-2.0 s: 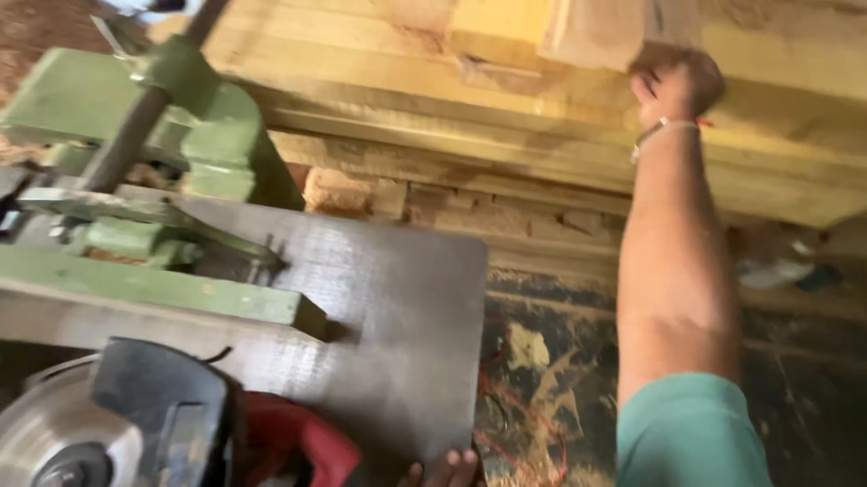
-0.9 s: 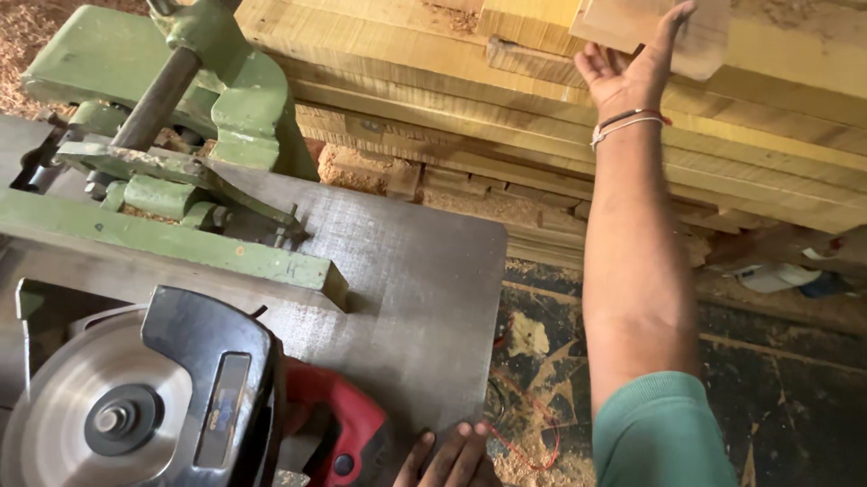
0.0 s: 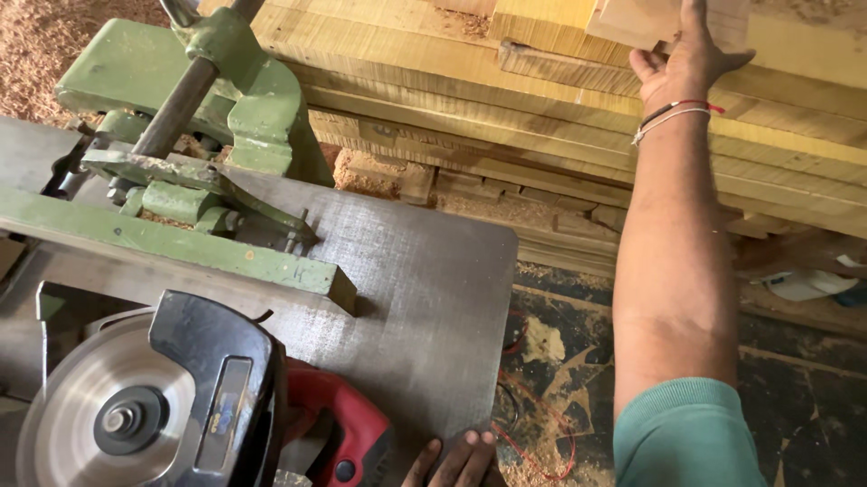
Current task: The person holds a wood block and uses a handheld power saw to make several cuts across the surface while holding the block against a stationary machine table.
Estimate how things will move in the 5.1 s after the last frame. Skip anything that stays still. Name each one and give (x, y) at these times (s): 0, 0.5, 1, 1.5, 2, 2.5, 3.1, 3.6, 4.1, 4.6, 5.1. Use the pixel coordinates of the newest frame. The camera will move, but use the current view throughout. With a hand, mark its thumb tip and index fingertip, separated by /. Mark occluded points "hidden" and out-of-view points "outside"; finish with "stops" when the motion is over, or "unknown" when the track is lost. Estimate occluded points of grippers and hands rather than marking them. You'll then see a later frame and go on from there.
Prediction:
red and black handheld circular saw: (203, 399) (203, 399) (203, 399) (302, 424) (276, 423) (281, 371) (318, 381) (294, 394) (284, 387) (284, 386) (309, 379)
pinkish wood block with notched end: (671, 22) (386, 45) stops
left hand: (488, 454)/(485, 460) (507, 486)/(512, 458) outside outside outside outside outside outside outside outside outside
right hand: outside/(747, 56) (668, 77)/(663, 90) (621, 351)/(602, 339) (488, 401)/(458, 381) (486, 401)/(459, 348) (447, 336)/(421, 297) (522, 333)/(480, 349) (478, 341)/(458, 373) (448, 335)/(427, 367) (445, 350)/(409, 344) (474, 358)/(436, 344)

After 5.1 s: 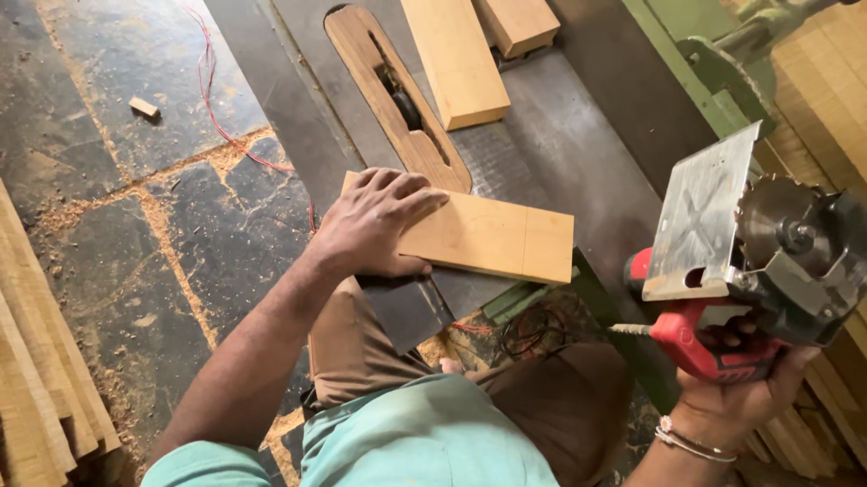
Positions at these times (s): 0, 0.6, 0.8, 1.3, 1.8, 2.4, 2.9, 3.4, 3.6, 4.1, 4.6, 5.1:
red and black handheld circular saw: (752, 264) (753, 265) (750, 265) (745, 261) (754, 261) (780, 218) (727, 317) (738, 273) (738, 273) (738, 273) (738, 273) (760, 348)
light wood block with pencil lines: (458, 230) (459, 231) (460, 233) (451, 231) (454, 218) (474, 233) (481, 245) (475, 238) (485, 237) (486, 224) (494, 227) (499, 256)
small wooden stool with dark worn top: hidden hidden hidden hidden hidden hidden hidden (495, 464) (490, 455) (482, 452) (599, 472) outside
left hand: (422, 272)/(443, 193) (421, 272)/(441, 195) (422, 272)/(442, 195) (417, 270)/(436, 192) (417, 261)/(439, 183) (423, 264)/(474, 199) (437, 274)/(472, 216) (431, 275)/(453, 206) (437, 265)/(458, 204) (447, 252)/(478, 197) (443, 257)/(473, 194) (458, 281)/(497, 224)
right hand: (808, 358)/(774, 324) (807, 359)/(770, 316) (814, 355)/(777, 305) (804, 339)/(775, 303) (822, 336)/(781, 299) (784, 366)/(729, 333) (750, 417)/(721, 391) (523, 469)/outside (525, 468)/outside (535, 457)/(534, 468) (583, 456)/(574, 445) (777, 445)/(744, 416)

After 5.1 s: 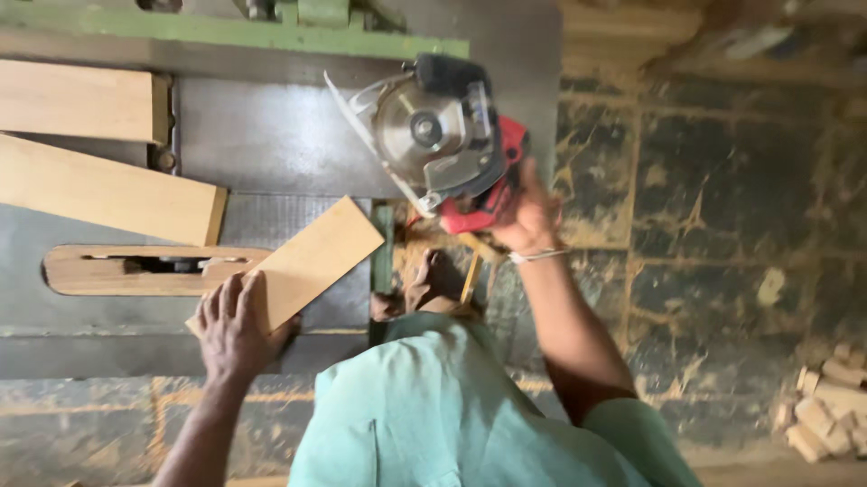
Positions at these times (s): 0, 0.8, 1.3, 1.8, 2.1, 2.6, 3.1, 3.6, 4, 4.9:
red and black handheld circular saw: (444, 146) (635, 217) (633, 204) (618, 213) (622, 223) (618, 241) (616, 226) (545, 164) (496, 145) (459, 150)
light wood block with pencil lines: (287, 276) (428, 107) (442, 89) (421, 89) (421, 87) (422, 78) (429, 84) (426, 112) (423, 122) (429, 131)
left hand: (290, 319)/(253, 272) (409, 146)/(420, 97) (432, 126)/(437, 76) (429, 112)/(431, 68) (425, 110)/(429, 63) (424, 112)/(429, 59) (422, 115)/(426, 70) (414, 149)/(419, 100) (411, 159)/(407, 104) unknown
right hand: (535, 162)/(507, 166) (669, 269)/(673, 261) (684, 279)/(684, 271) (677, 306)/(680, 297) (676, 320)/(679, 310) (660, 334)/(664, 324) (666, 318)/(671, 311) (609, 226)/(625, 196) (547, 198)/(558, 180) (547, 203)/(555, 204)

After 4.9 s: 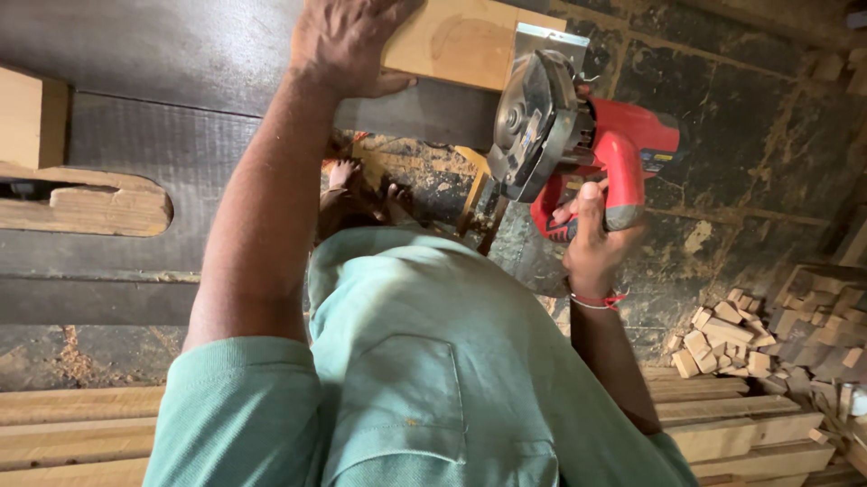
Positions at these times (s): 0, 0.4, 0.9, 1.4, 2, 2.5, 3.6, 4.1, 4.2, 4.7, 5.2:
red and black handheld circular saw: (572, 135) (566, 125) (569, 112) (572, 100) (575, 79) (579, 64) (597, 125) (599, 116) (598, 114) (605, 83) (620, 38)
light wood block with pencil lines: (431, 28) (431, 34) (429, 38) (434, 39) (434, 36) (432, 38) (438, 19) (441, 16) (440, 15) (439, 8) (445, 9)
right hand: (592, 185)/(595, 184) (584, 176)/(588, 174) (590, 157)/(594, 156) (597, 142)/(598, 144) (601, 117)/(604, 118) (607, 98)/(620, 79) (616, 172)/(621, 159) (614, 162)/(617, 153) (614, 163)/(616, 154) (618, 133)/(626, 125) (642, 78)/(655, 61)

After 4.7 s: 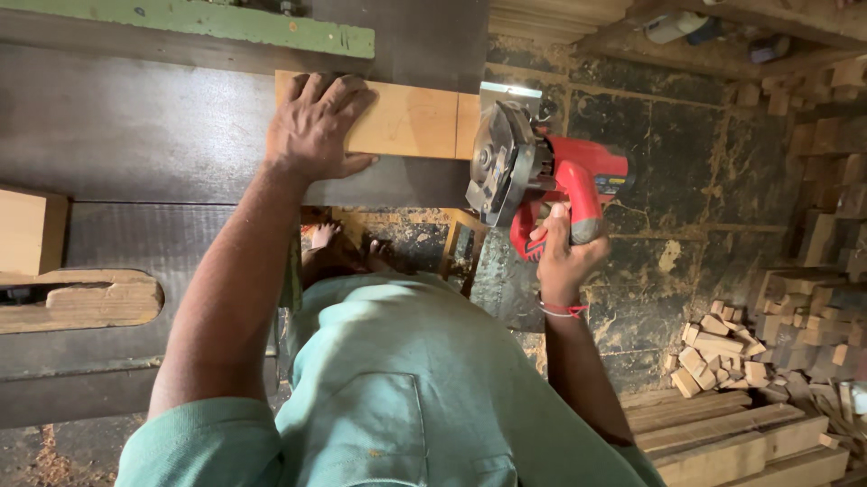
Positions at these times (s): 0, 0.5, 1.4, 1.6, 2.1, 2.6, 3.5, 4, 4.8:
red and black handheld circular saw: (539, 168) (543, 132) (578, 191) (590, 220) (587, 231) (524, 191) (519, 178) (517, 170) (516, 169)
light wood block with pencil lines: (387, 118) (393, 119) (372, 119) (374, 147) (374, 117) (374, 99) (381, 104) (381, 105) (380, 111)
left hand: (370, 162)/(366, 91) (373, 162)/(372, 93) (396, 164)/(394, 82) (400, 189)/(389, 112) (394, 145)/(388, 92) (369, 145)/(371, 82) (374, 145)/(371, 85) (374, 145)/(372, 83) (375, 152)/(374, 91)
right hand: (557, 211)/(564, 202) (567, 163)/(578, 148) (629, 226)/(637, 207) (637, 254)/(645, 234) (637, 267)/(644, 243) (563, 218)/(566, 202) (543, 218)/(551, 207) (543, 213)/(549, 198) (542, 209)/(550, 195)

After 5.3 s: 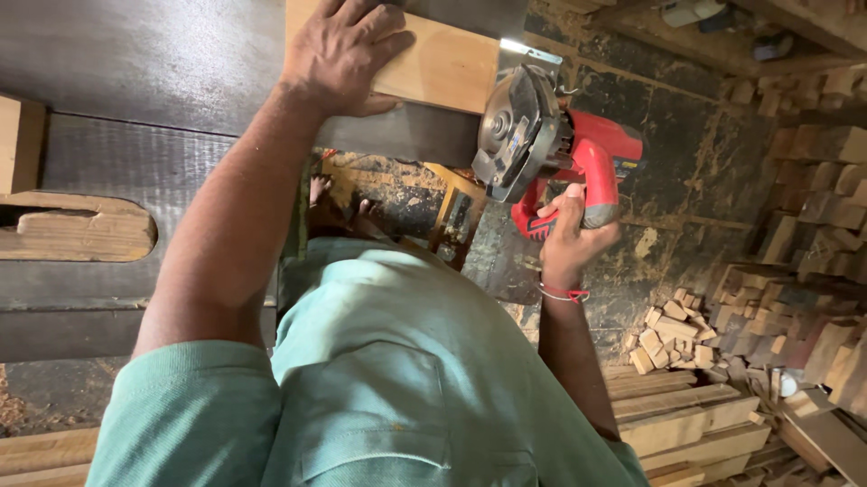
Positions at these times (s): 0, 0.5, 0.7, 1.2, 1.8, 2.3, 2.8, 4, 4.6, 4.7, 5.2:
red and black handheld circular saw: (549, 138) (549, 134) (549, 129) (554, 116) (558, 93) (559, 81) outside (566, 126) (574, 90) (576, 82) (604, 12)
left hand: (394, 104)/(404, 34) (394, 108)/(407, 34) (394, 107)/(408, 34) (395, 106)/(406, 33) (393, 102)/(403, 29) (393, 108)/(404, 36) (387, 108)/(401, 34) (390, 97)/(397, 19) stops
right hand: (575, 187)/(580, 172) (579, 181)/(588, 164) (580, 177)/(591, 157) (583, 161)/(594, 146) (588, 134)/(605, 115) (591, 121)/(607, 100) (633, 32)/(642, 20) (578, 174)/(587, 164) (589, 134)/(603, 116) (591, 124)/(604, 110) (624, 36)/(627, 40)

